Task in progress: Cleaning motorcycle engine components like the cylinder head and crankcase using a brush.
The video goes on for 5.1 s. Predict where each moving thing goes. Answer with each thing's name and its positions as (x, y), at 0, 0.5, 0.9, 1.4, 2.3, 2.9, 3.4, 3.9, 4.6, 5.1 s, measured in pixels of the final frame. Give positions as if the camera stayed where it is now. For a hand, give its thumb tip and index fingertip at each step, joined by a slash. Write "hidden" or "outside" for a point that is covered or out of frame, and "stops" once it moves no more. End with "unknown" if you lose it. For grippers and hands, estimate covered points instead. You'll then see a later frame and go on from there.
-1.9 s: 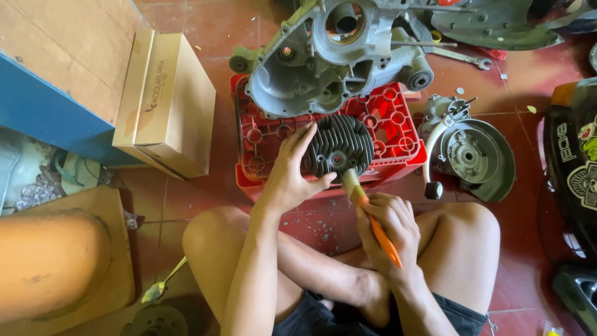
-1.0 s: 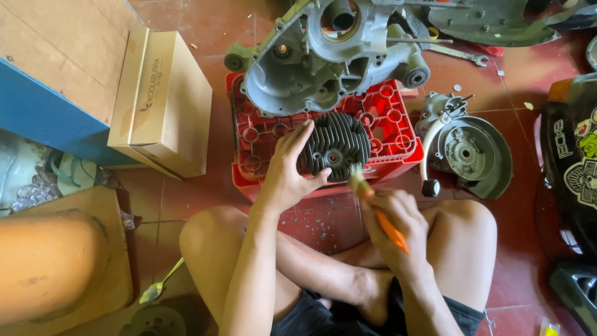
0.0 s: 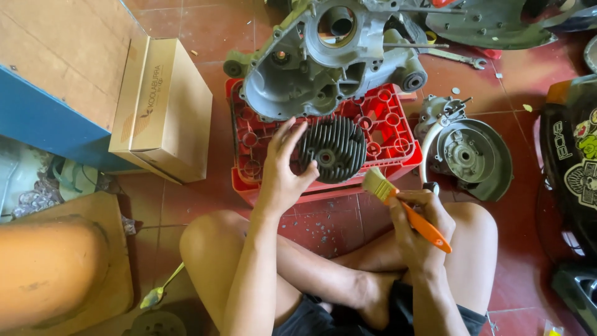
orange-handled paintbrush: (406, 210) (419, 200) (407, 201) (388, 208) (370, 211) (388, 210) (366, 220) (356, 210) (408, 193) (388, 208)
left hand: (315, 167)/(306, 121) (360, 173)/(332, 128) (335, 188)/(334, 134) (328, 184)/(330, 145) (320, 181)/(328, 151) stops
right hand: (394, 202)/(399, 198) (409, 192)/(419, 187) (391, 195)/(402, 188) (378, 199)/(380, 192) (356, 207)/(362, 196) (374, 200)/(385, 192) (352, 220)/(352, 211) (342, 210)/(344, 204) (396, 189)/(396, 181) (377, 205)/(374, 196)

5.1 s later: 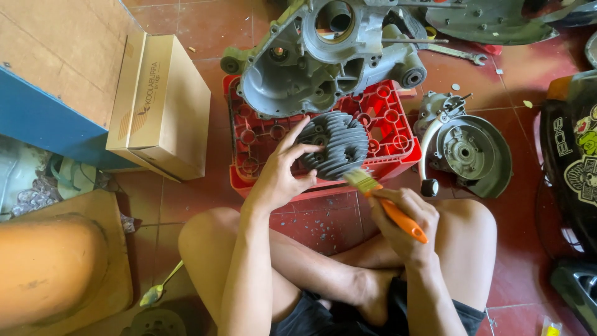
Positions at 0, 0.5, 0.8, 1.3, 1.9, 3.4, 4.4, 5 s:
orange-handled paintbrush: (386, 204) (381, 206) (358, 217) (392, 185) (406, 181) (388, 196) (442, 175) (420, 178)
left hand: (315, 176)/(325, 148) (314, 176)/(324, 148) (314, 176)/(325, 149) (314, 176)/(324, 148) (313, 175)/(323, 147) (315, 174)/(320, 143) (351, 185)/(342, 132) (348, 190)/(332, 123)
right hand: (375, 202)/(373, 192) (371, 199)/(371, 193) (345, 216)/(344, 211) (374, 184)/(374, 175) (396, 180)/(398, 171) (372, 202)/(377, 180) (438, 171)/(441, 167) (409, 180)/(418, 166)

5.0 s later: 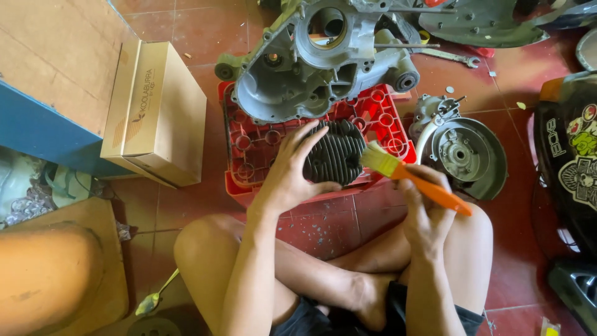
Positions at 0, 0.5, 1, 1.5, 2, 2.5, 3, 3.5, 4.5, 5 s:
orange-handled paintbrush: (415, 179) (353, 196) (333, 195) (357, 208) (364, 220) (376, 216) (405, 172) (347, 188) (362, 220) (368, 220)
left hand: (344, 192)/(327, 125) (329, 191)/(323, 127) (319, 188)/(321, 129) (329, 188)/(323, 130) (333, 181)/(324, 128) (344, 182)/(325, 130) (340, 192)/(324, 123) (338, 194)/(320, 123) (341, 171)/(319, 125) (346, 166)/(319, 124)
right hand: (404, 181)/(413, 167) (343, 194)/(340, 187) (328, 195)/(323, 183) (348, 212)/(346, 197) (358, 221)/(353, 211) (367, 220)/(365, 212) (392, 174)/(394, 161) (343, 199)/(337, 182) (362, 244)/(350, 215) (367, 236)/(357, 216)

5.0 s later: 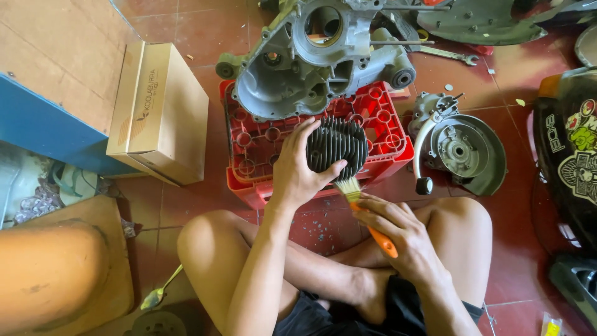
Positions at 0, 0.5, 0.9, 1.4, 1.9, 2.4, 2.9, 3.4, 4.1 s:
orange-handled paintbrush: (366, 217) (375, 216) (415, 166) (392, 203) (424, 196) (378, 207) (389, 211) (419, 191) (369, 222)
left hand: (344, 163)/(317, 122) (343, 163)/(322, 121) (334, 163)/(331, 121) (332, 159)/(332, 125) (329, 156)/(332, 126) stops
right hand: (365, 232)/(355, 213) (372, 228)/(362, 210) (406, 168)/(402, 162) (383, 208)/(383, 201) (421, 195)/(428, 193) (365, 211)/(379, 203) (376, 214)/(392, 205) (408, 189)/(419, 187) (356, 224)/(362, 220)

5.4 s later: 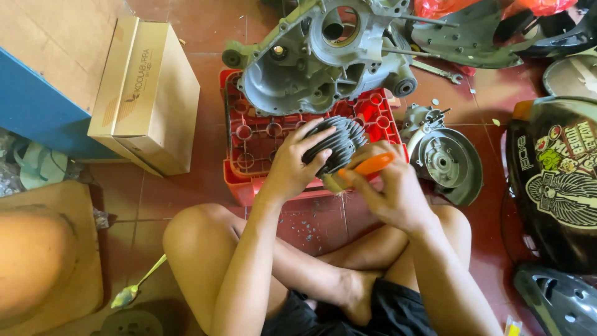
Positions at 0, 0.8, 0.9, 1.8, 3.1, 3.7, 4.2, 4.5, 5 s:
dark finned cylinder head: (334, 147) (339, 148) (339, 150) (344, 151) stops
orange-handled paintbrush: (357, 172) (423, 153) (442, 157) (342, 217) (395, 155) (419, 133) (396, 152) (403, 148) (395, 155)
left hand: (332, 151)/(338, 128) (332, 151)/(339, 128) (332, 152)/(338, 129) (335, 156)/(337, 133) (360, 190)/(333, 123) (356, 188)/(335, 123) stops
right hand: (347, 173)/(352, 171) (418, 151)/(419, 149) (434, 153)/(438, 150) (333, 221)/(335, 211) (385, 155)/(385, 151) (414, 130)/(413, 128) (388, 149)/(391, 144) (395, 147)/(394, 146) (385, 158)/(386, 155)

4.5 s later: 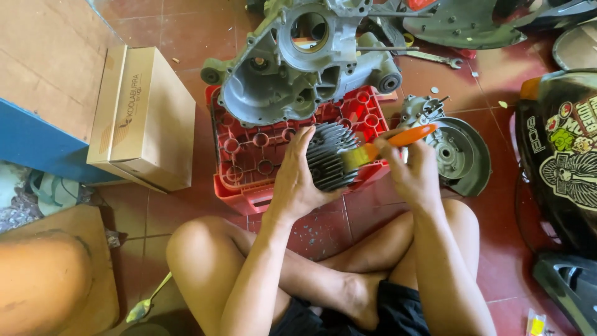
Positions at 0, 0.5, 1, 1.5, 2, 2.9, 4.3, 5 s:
orange-handled paintbrush: (386, 145) (380, 153) (369, 150) (379, 145) (376, 148) (385, 146) (416, 148) (416, 175)
right hand: (379, 145)/(377, 143) (370, 157)/(370, 154) (359, 150)/(367, 154) (368, 144)/(373, 137) (364, 149)/(371, 146) (374, 147)/(372, 142) (413, 143)/(409, 144) (410, 174)/(410, 169)

